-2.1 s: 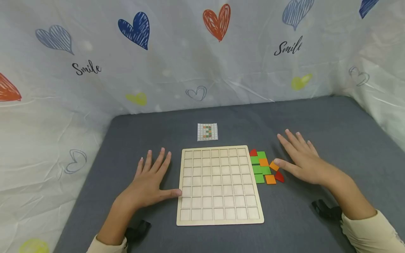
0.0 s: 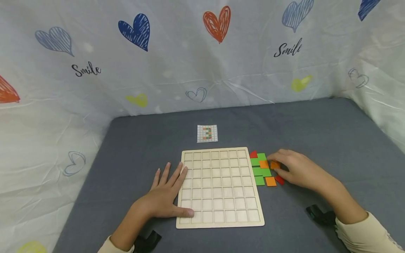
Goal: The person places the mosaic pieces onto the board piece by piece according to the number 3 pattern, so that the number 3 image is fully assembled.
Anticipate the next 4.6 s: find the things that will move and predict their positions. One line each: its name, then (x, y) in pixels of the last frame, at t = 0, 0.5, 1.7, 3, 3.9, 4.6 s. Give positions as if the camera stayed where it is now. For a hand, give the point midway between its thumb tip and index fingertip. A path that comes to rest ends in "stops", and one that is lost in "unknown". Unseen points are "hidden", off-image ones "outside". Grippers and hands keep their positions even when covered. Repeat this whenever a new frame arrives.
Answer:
orange square tile: (275, 165) (265, 161) (231, 160) (212, 163) (206, 164) (206, 165)
right hand: (269, 167) (261, 162) (227, 161) (207, 166) (204, 167) (204, 168)

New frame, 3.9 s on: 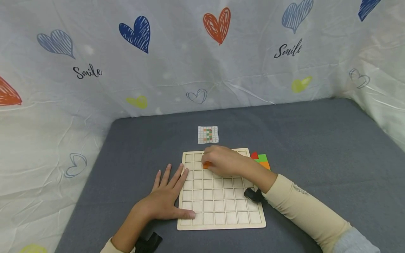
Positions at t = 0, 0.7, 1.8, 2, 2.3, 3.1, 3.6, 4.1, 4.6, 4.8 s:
green square tile: (261, 182) (261, 182) (261, 182) (261, 182) (261, 182) (261, 182) (262, 183) (263, 182) (256, 176) (253, 174)
right hand: (205, 169) (205, 169) (213, 177) (226, 178) (242, 172) (267, 177) (265, 186) (268, 183) (259, 179) (255, 176)

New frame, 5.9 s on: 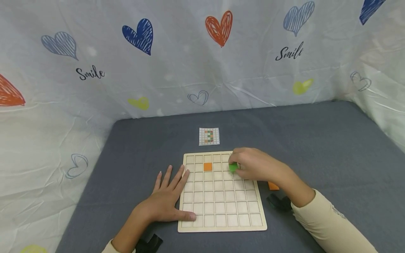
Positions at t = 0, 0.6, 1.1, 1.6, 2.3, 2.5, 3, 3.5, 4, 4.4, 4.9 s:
green square tile: (234, 168) (228, 167) (223, 167) (221, 166) stops
right hand: (233, 169) (229, 168) (223, 168) (219, 168) (215, 168) (215, 168) (216, 169) (217, 172) (218, 178) (226, 185) (242, 182)

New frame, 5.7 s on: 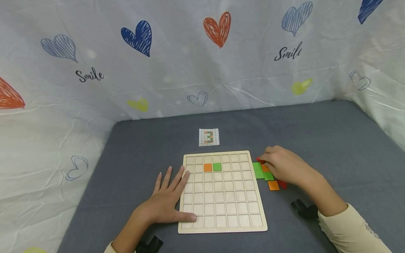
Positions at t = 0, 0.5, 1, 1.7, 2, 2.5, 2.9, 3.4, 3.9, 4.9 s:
red quarter-circle tile: (260, 160) (264, 161) (269, 160) (269, 160) (265, 160) (254, 160) (243, 163) (236, 165) (230, 166) (226, 168)
right hand: (261, 163) (262, 163) (268, 161) (266, 163) (262, 163) (251, 163) (241, 166) (235, 168) (230, 168) (224, 171)

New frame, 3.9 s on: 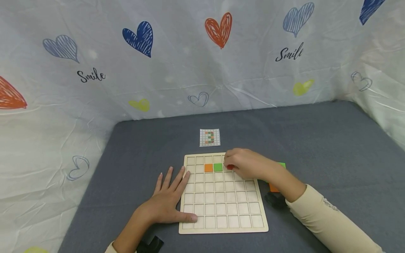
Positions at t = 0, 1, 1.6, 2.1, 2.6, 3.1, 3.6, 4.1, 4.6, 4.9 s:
right hand: (231, 169) (224, 172) (226, 171) (225, 172) (226, 172) (234, 176) (253, 174) (273, 171) (278, 171) (278, 170)

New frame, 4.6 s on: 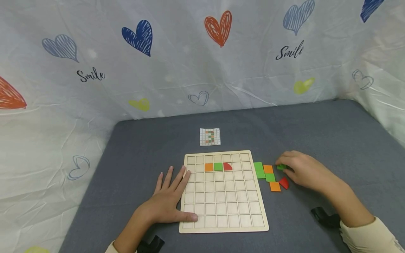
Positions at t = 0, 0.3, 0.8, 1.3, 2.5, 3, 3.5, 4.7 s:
green square tile: (282, 167) (282, 167) (280, 167) (274, 167) (254, 169) (245, 171) (237, 175) (229, 178)
right hand: (279, 170) (279, 170) (277, 169) (270, 169) (251, 172) (242, 174) (234, 177) (228, 179)

